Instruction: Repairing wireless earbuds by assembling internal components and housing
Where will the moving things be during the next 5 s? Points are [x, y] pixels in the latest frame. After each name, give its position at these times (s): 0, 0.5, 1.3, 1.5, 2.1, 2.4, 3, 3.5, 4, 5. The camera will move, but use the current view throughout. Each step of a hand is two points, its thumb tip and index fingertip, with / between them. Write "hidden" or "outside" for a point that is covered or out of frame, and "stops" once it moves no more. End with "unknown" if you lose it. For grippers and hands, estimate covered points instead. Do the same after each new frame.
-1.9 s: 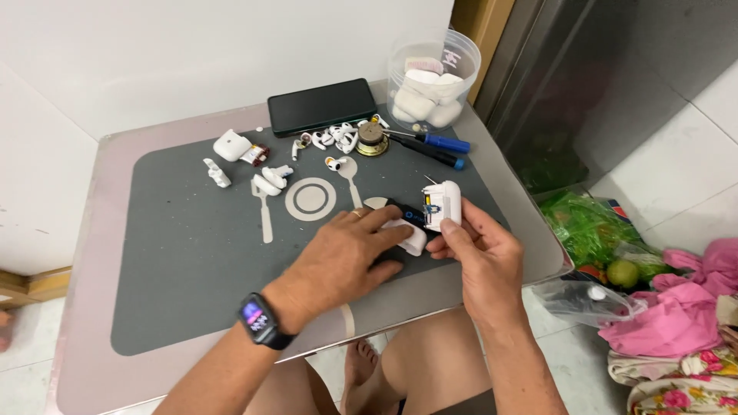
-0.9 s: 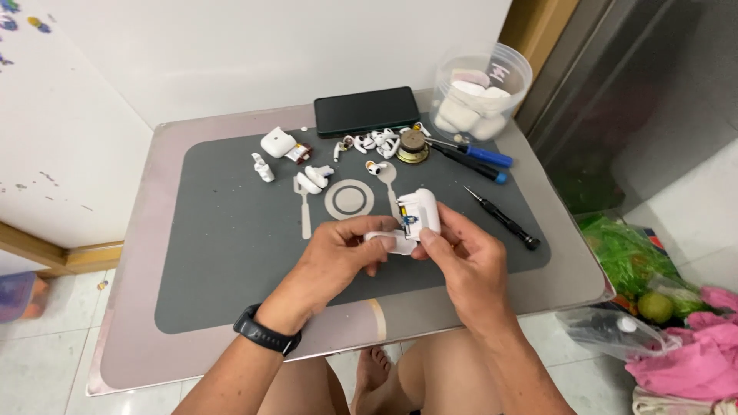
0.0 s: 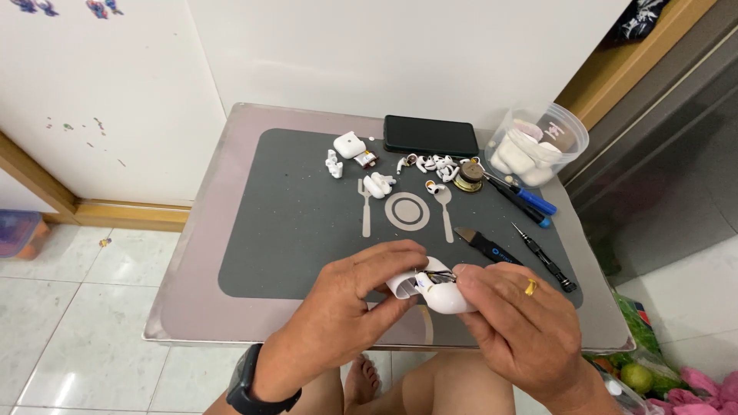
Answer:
white charging case insert with lid and circuit board: [447, 293] [446, 311] [453, 306] [443, 283] [425, 287] [418, 291] [413, 283] [412, 283] [412, 270] [413, 292]
wide white charging case outer shell: [413, 280] [422, 281] [438, 296] [425, 283] [424, 301] [416, 296] [412, 297] [411, 297] [408, 274] [397, 287]
left hand: [414, 295]/[428, 262] [410, 303]/[433, 273] [442, 315]/[453, 268] [431, 302]/[435, 249] [420, 315]/[430, 264] [409, 300]/[415, 278] [399, 310]/[411, 265] [405, 306]/[412, 265] [421, 288]/[403, 239] [390, 280]/[388, 247]
right hand: [465, 309]/[463, 276] [464, 311]/[458, 293] [462, 307]/[467, 272] [442, 314]/[451, 257] [429, 316]/[414, 251] [418, 301]/[415, 260] [416, 294]/[423, 275] [409, 299]/[418, 272] [417, 276]/[419, 259] [437, 293]/[424, 272]

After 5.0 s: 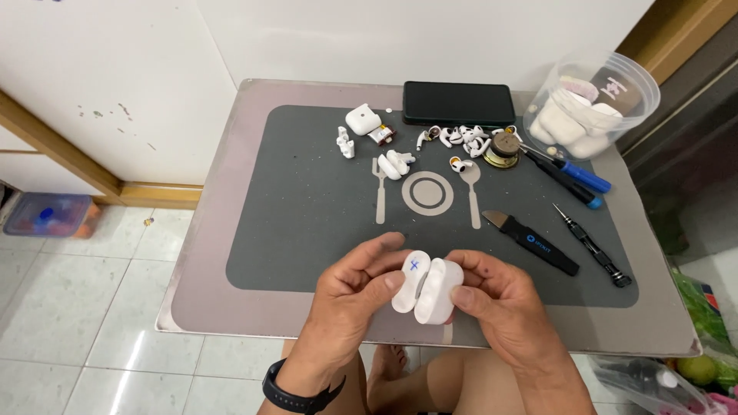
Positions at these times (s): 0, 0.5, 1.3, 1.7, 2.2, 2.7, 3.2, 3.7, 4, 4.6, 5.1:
white charging case insert with lid and circuit board: [427, 288] [412, 293] [407, 275] [415, 283] [415, 293] [417, 293] [424, 290] [479, 233] [647, 76] [585, 89] [585, 89]
wide white charging case outer shell: [409, 282] [393, 286] [399, 277] [404, 274] [402, 281] [406, 281] [421, 294] [476, 237] [646, 80] [581, 93] [581, 93]
square white charging case shell with button hole: [362, 119] [362, 119] [362, 119] [362, 119] [362, 119] [362, 119] [362, 119] [362, 119] [362, 119] [362, 119] [349, 161]
battery assembly with yellow and red tape: [382, 135] [382, 135] [382, 135] [382, 135] [382, 135] [382, 135] [382, 135] [382, 135] [382, 135] [382, 135] [370, 181]
left hand: [398, 277]/[399, 237] [390, 284]/[388, 252] [398, 282]/[395, 255] [403, 255]/[411, 244] [417, 267]/[418, 261] [421, 271]/[421, 262] [494, 408]/[499, 404] unknown
right hand: [455, 290]/[442, 263] [442, 295]/[436, 270] [433, 291]/[433, 251] [446, 305]/[433, 244] [453, 316]/[432, 259] [449, 316]/[434, 264] [446, 308]/[439, 266] [496, 251]/[510, 217] [644, 91]/[670, 63] unknown

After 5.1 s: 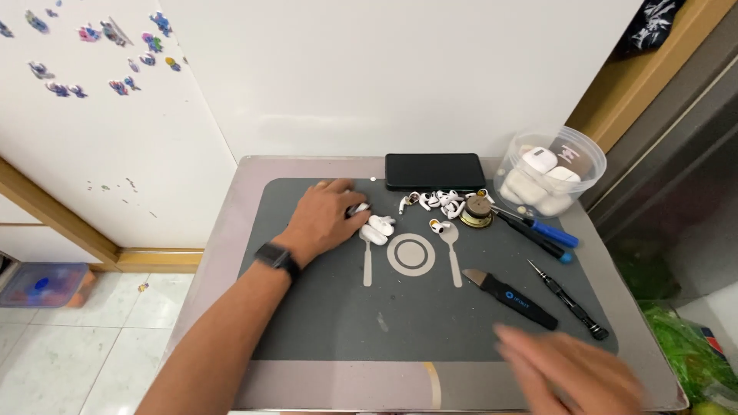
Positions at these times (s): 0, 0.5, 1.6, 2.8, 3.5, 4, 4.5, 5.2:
square white charging case shell with button hole: [333, 233] [317, 282] stops
battery assembly with yellow and red tape: [352, 251] [337, 306] [335, 305] [335, 305] [351, 324] [372, 332] [390, 334] [402, 337]
small white plastic inner frame: hidden hidden [297, 313] [393, 359] [454, 311] [458, 300] [450, 322] [438, 338]
white earbud holder insert with lid and two tubes: [377, 229] [366, 241] [417, 314] stops
left hand: [366, 211]/[365, 205] [343, 317]/[342, 293] [304, 334]/[287, 295] [387, 368]/[393, 343] [351, 345]/[349, 325] [380, 348]/[380, 325] [392, 352]/[387, 317] [391, 354]/[394, 316]
right hand: [513, 364]/[498, 329] [353, 265]/[352, 252] [432, 318]/[430, 307] [401, 370]/[386, 335] [463, 313]/[455, 288] [473, 303]/[458, 294] [466, 314]/[448, 310] [431, 345]/[438, 326]

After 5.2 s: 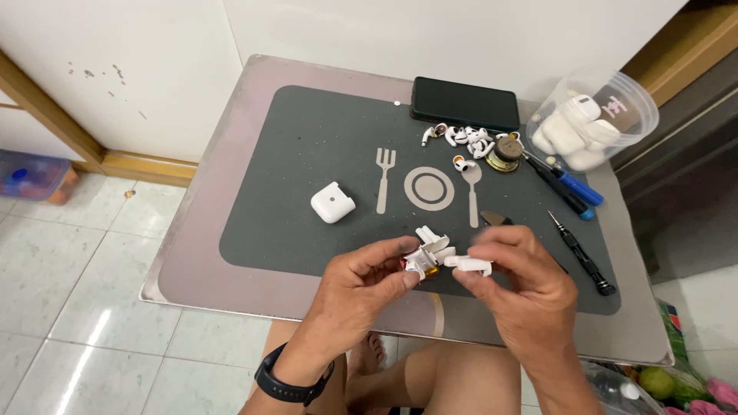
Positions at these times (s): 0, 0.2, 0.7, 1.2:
small white plastic inner frame: [469, 265] [480, 257] [448, 269] [434, 272]
right hand: [457, 272]/[469, 254] [477, 272]/[482, 251] [453, 288]/[462, 253] [440, 288]/[442, 255]

